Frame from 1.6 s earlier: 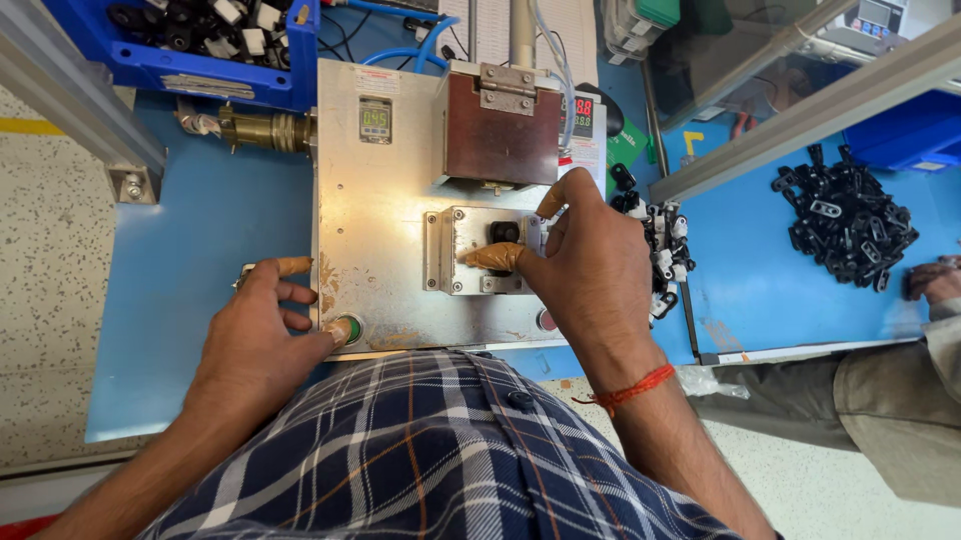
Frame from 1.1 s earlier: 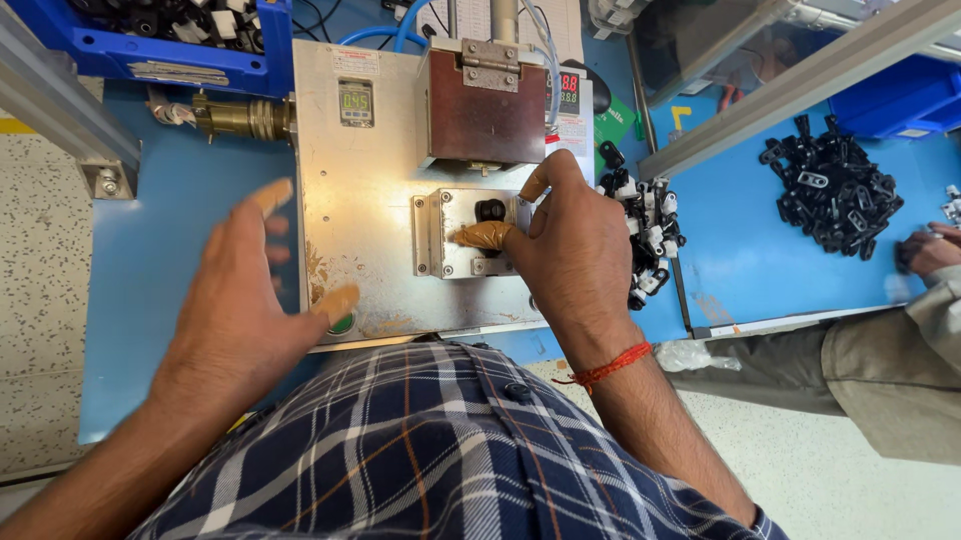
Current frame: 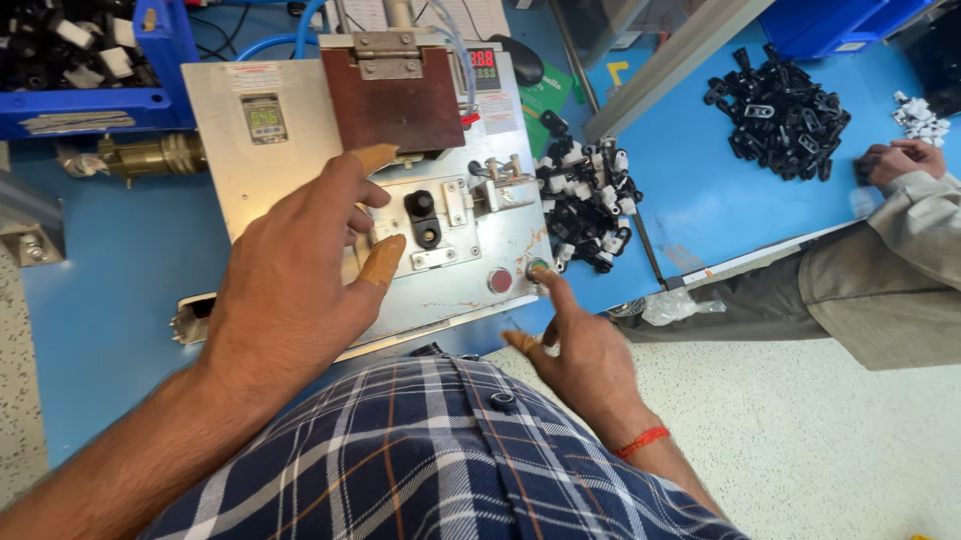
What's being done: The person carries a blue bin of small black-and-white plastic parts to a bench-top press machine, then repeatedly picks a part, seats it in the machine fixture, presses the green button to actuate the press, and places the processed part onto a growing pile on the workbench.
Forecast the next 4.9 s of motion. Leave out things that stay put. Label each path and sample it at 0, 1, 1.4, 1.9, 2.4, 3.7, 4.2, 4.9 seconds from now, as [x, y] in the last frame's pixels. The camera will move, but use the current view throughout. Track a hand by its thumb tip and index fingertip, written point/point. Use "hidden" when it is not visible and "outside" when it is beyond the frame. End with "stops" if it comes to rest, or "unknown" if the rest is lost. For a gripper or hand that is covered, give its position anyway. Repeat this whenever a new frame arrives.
black-and-white plastic part: [423, 219] [423, 219] [423, 219] [423, 219] [423, 219] [432, 227] [256, 210] [33, 25]
black-and-white plastic part: hidden hidden hidden [593, 192] [589, 269] [499, 311] [428, 216] [430, 221]
left hand: [398, 250]/[379, 175] [416, 198]/[402, 153] [414, 199]/[378, 143] [409, 206]/[373, 144] [424, 222]/[403, 150] [432, 202]/[434, 153] [251, 217]/[203, 143] [137, 35]/outside
right hand: [502, 342]/[540, 271] [553, 310]/[548, 242] [585, 205]/[594, 160] [577, 200]/[588, 180] [574, 294]/[553, 232] [523, 300]/[509, 281] [410, 207]/[429, 187] [515, 287]/[543, 258]

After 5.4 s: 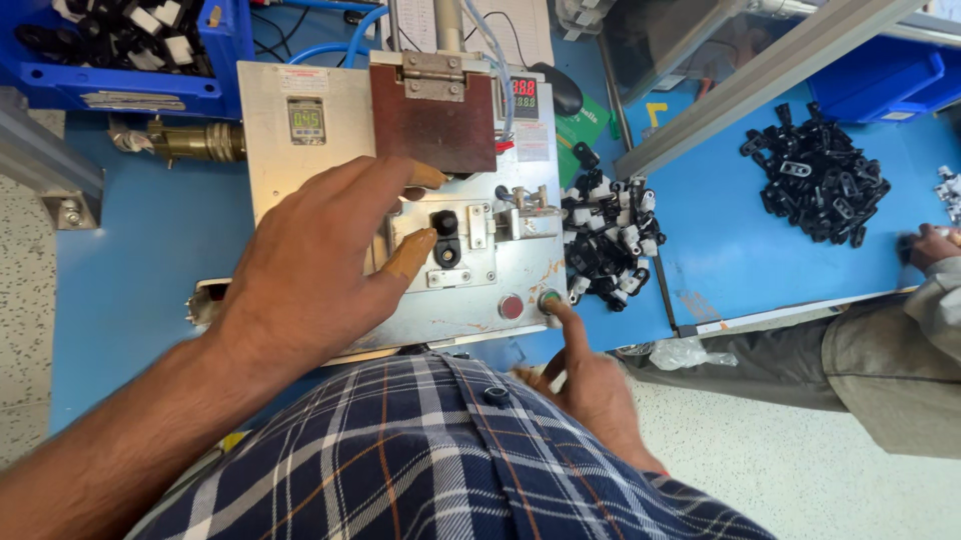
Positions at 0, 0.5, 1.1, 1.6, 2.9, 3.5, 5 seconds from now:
black-and-white plastic part: hidden hidden [595, 287] [609, 284] [562, 366] [551, 336] [447, 236]
left hand: [424, 244]/[421, 185] [453, 224]/[455, 186] [446, 226]/[439, 174] [444, 224]/[445, 167] [414, 285]/[403, 225] [452, 239]/[454, 176] [91, 38]/outside
right hand: [516, 377]/[555, 301] [523, 371]/[551, 299] [568, 286]/[594, 287] [582, 282]/[608, 278] [542, 367]/[554, 303] [551, 336]/[557, 318] [466, 245]/[493, 219]

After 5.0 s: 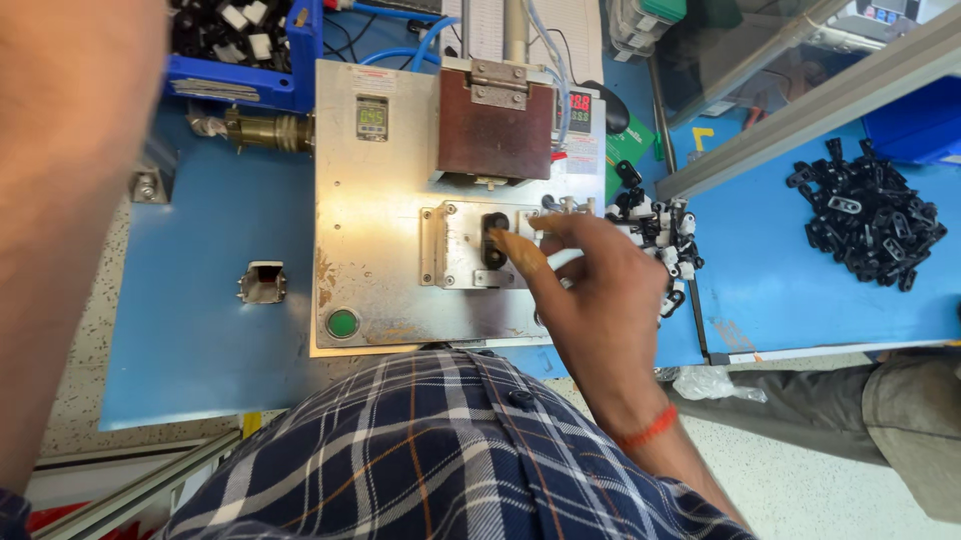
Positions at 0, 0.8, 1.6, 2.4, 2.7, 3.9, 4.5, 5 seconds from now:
black-and-white plastic part: hidden hidden hidden hidden [671, 304] [622, 343] [600, 363] [584, 317]
left hand: [181, 27]/outside [508, 244]/[516, 205] [493, 229]/[492, 187] [468, 230]/[484, 161] [459, 235]/[475, 161] [510, 274]/[516, 214] [496, 260]/[506, 202] [495, 238]/[503, 194]
right hand: [511, 252]/[539, 229] [553, 383]/[586, 307] [566, 383]/[587, 304] [636, 331]/[680, 295] [652, 306]/[678, 295] [598, 356]/[606, 316] [579, 369]/[588, 333] [579, 315]/[600, 295]

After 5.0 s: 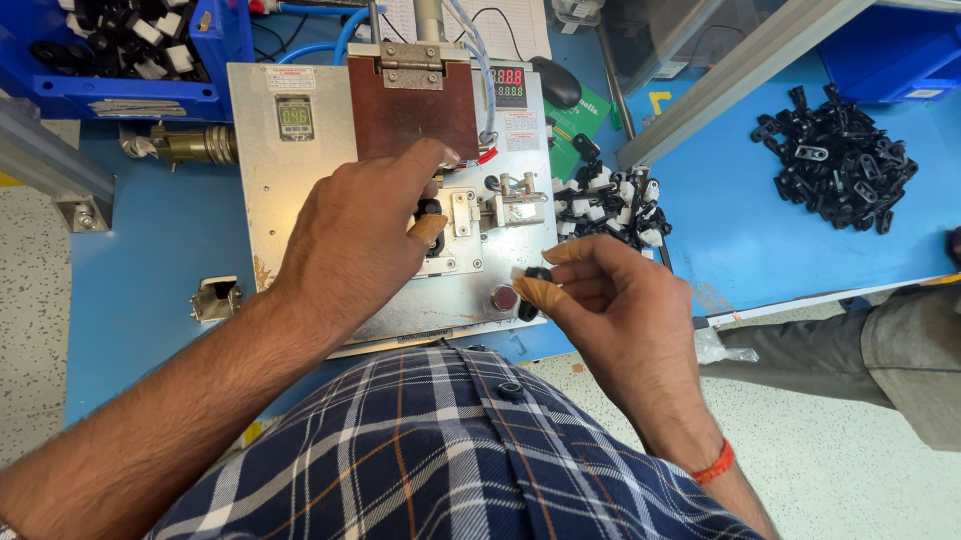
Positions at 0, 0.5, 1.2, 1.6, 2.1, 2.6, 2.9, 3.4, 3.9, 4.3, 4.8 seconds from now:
black-and-white plastic part: [431, 224] outside hidden hidden hidden hidden hidden hidden hidden hidden hidden
black-and-white plastic part: [532, 293] [437, 228] stops
black-and-white plastic part: hidden hidden hidden hidden hidden hidden hidden hidden [632, 276] [634, 264] [733, 175]
left hand: [434, 223]/[435, 177] outside [103, 39]/outside [278, 174]/[207, 77] [437, 225]/[438, 183] [436, 213]/[435, 180] [421, 222]/[412, 177] [420, 218]/[425, 147] [416, 221]/[412, 145] [427, 213]/[420, 137] [419, 220]/[420, 150]
right hand: [527, 291]/[549, 269] [434, 226]/[454, 205] [437, 227]/[469, 205] [515, 348]/[560, 293] [522, 362]/[553, 286] [535, 370]/[559, 287] [544, 340]/[565, 274] [600, 299]/[629, 274] [606, 289]/[635, 276] [613, 260]/[630, 259] [770, 195]/[743, 156]

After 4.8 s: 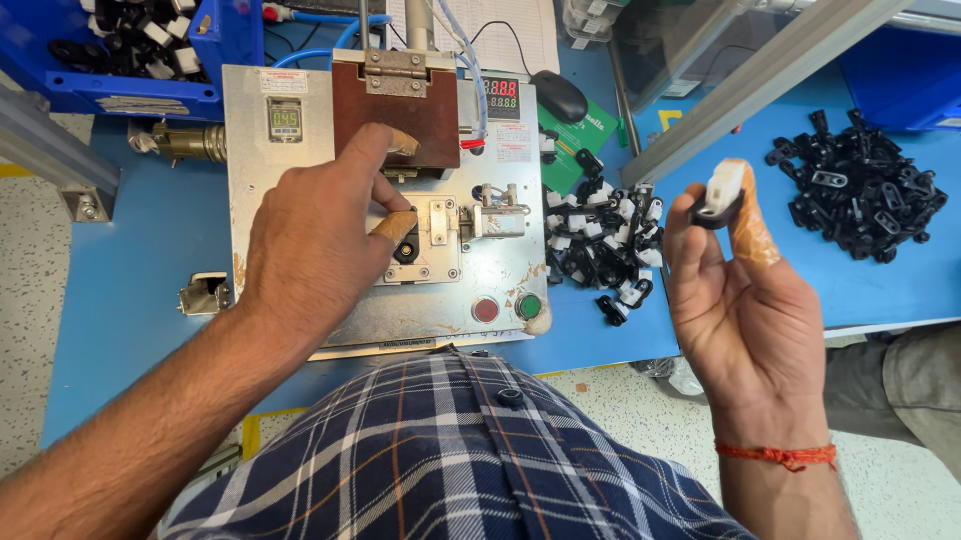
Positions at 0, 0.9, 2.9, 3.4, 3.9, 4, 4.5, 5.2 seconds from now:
black-and-white plastic part: [719, 197] [539, 371] [409, 239] stops
left hand: [395, 227]/[398, 157] [412, 245]/[399, 196] [141, 91]/[74, 10] [284, 343]/[248, 303] [339, 306]/[257, 192] [390, 279]/[306, 147] [416, 246]/[322, 118] [425, 248]/[431, 165]
right hand: [755, 219]/[732, 177] [516, 379]/[530, 314] [485, 279]/[507, 257] [495, 369]/[547, 305] [507, 375]/[545, 304] [511, 375]/[543, 302] [513, 387]/[541, 303] [530, 386]/[545, 306]

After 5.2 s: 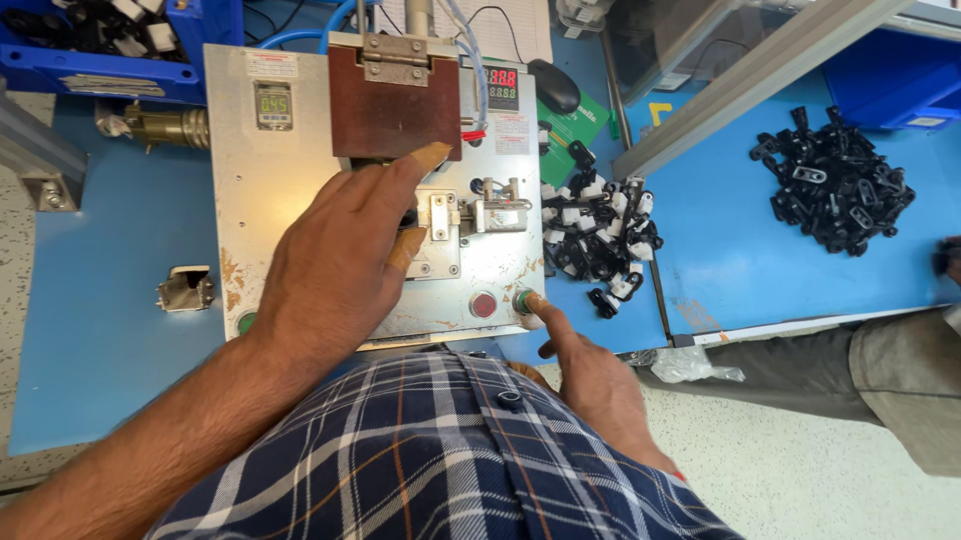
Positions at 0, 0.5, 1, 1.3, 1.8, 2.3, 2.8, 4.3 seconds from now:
black-and-white plastic part: [408, 222] [408, 222] [408, 222] [408, 222] [408, 222] [408, 222] [408, 222] [418, 240]
black-and-white plastic part: [604, 303] [604, 303] [604, 303] [604, 303] [598, 300] [598, 307] [591, 286] [523, 342]
left hand: [420, 241]/[429, 155] [417, 228]/[423, 133] [397, 217]/[380, 146] [391, 219]/[378, 129] [385, 220]/[372, 130] [394, 214]/[384, 117] [397, 224]/[381, 146] [406, 207]/[431, 151]
right hand: [522, 377]/[537, 298] [509, 378]/[534, 291] [536, 340]/[559, 288] [572, 320]/[600, 294] [602, 309]/[623, 307] [591, 315]/[614, 310] [614, 309]/[604, 278] [522, 338]/[535, 317]

